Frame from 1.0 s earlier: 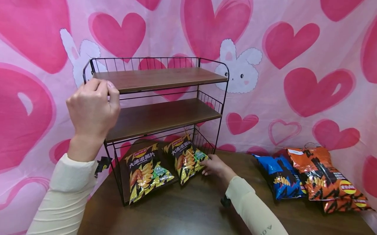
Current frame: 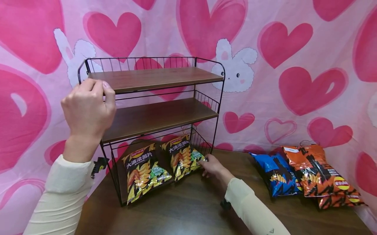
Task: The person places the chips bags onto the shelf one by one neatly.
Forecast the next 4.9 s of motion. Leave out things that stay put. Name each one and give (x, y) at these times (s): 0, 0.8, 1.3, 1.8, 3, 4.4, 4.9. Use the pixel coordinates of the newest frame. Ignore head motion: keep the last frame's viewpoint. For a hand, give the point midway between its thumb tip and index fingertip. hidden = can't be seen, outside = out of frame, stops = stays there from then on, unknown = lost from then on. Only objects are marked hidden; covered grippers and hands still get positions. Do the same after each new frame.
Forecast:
blue chips bag: (277, 174) (277, 174) (277, 174) (277, 174) (273, 175) (252, 176) (252, 176)
right hand: (201, 163) (215, 164) (230, 170) (251, 168) (265, 164) (263, 157) unknown

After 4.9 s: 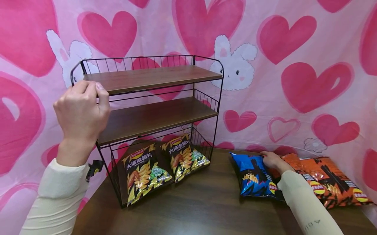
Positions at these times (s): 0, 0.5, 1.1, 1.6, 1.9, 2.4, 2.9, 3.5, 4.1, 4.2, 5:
blue chips bag: (253, 177) (252, 177) (250, 180) (249, 185) (249, 186) (248, 187) (240, 172) (239, 147) (235, 148) (235, 150) (233, 167)

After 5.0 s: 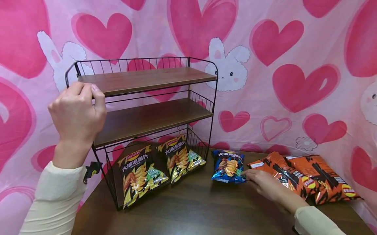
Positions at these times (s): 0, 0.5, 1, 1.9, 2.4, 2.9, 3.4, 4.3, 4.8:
blue chips bag: (229, 166) (231, 170) (231, 172) (231, 173) (231, 173) (231, 171) (230, 173) (236, 167) (241, 160)
right hand: (246, 183) (249, 196) (248, 177) (246, 179) (242, 181) (243, 176) (240, 174) (245, 167) (252, 160)

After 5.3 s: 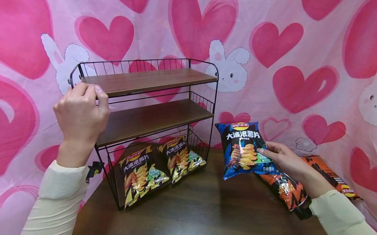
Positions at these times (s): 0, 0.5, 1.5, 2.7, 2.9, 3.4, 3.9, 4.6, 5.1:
blue chips bag: (244, 150) (245, 145) (199, 124) (167, 107) (165, 107) (163, 107) (163, 108) (164, 107) (166, 107)
right hand: (258, 149) (259, 145) (214, 118) (182, 98) (181, 98) (184, 101) (179, 107) (183, 106) (201, 117)

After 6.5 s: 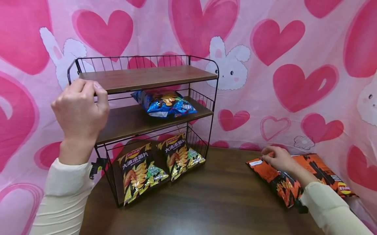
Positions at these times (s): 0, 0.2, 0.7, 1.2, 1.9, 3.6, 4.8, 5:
orange chips bag: (279, 179) (279, 179) (279, 179) (284, 178) (283, 178) hidden (274, 165) (268, 154)
right hand: (263, 157) (273, 159) (289, 162) (294, 171) (291, 178) unknown

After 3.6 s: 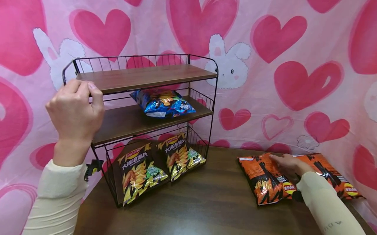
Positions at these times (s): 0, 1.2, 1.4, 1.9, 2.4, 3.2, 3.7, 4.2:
orange chips bag: hidden (263, 167) (258, 154) (247, 134) (246, 143) (238, 162) (234, 170) (233, 173)

